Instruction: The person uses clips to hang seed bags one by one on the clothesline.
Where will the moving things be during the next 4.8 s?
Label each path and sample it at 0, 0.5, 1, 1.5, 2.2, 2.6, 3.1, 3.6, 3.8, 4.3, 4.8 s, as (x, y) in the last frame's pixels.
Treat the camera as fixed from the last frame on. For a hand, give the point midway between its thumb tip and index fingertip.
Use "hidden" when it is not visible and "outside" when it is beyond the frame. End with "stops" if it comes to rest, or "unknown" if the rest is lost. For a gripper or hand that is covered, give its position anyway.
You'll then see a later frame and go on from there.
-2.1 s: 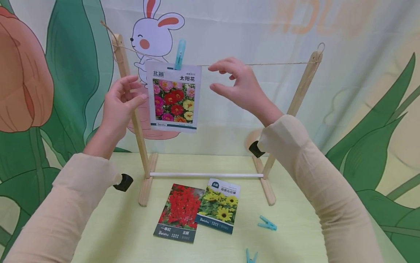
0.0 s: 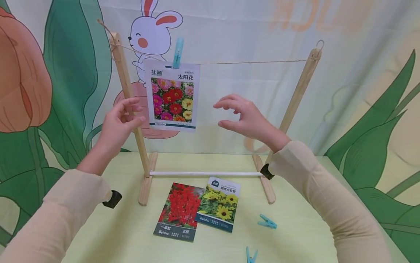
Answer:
left hand: (146, 110) (147, 116) (148, 121) (149, 128) (151, 135) (153, 139) (154, 144) (155, 148) (155, 151) (157, 156) (160, 159)
right hand: (211, 117) (213, 126) (215, 132) (218, 140) (221, 149) (221, 156) (222, 162) (223, 167) (224, 169) (226, 173) (227, 178)

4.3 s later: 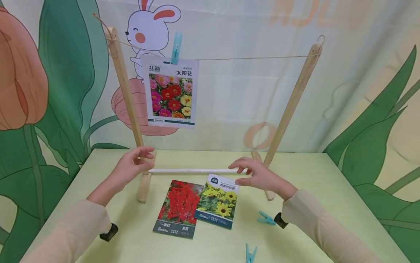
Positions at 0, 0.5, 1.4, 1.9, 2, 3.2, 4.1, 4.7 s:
left hand: (156, 153) (158, 156) (162, 165) (164, 170) (164, 171) (167, 176) (167, 180) (168, 181)
right hand: (225, 170) (227, 175) (229, 183) (229, 188) (229, 189) (233, 199) (234, 204) (235, 206)

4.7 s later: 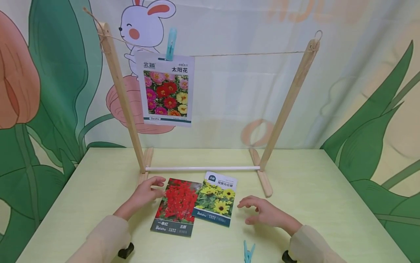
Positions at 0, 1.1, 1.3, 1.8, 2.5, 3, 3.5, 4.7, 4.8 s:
right hand: (233, 204) (235, 214) (235, 216) (235, 220) (235, 224) (236, 228) (237, 229) (239, 232) (239, 232)

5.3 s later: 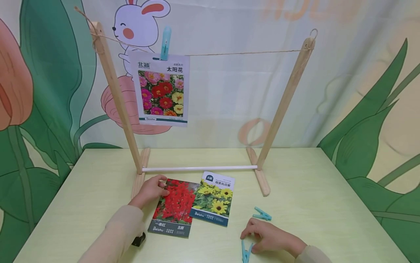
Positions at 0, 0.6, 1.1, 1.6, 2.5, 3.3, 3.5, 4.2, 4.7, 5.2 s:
red flower seed packet: (173, 208) (174, 209) (175, 210) (174, 210) (176, 212) (177, 214) (177, 214) (174, 217) (170, 217) (168, 218)
left hand: (168, 179) (168, 182) (167, 182) (168, 180) (168, 182) (168, 183) (168, 183) (165, 185) (162, 185) (161, 184)

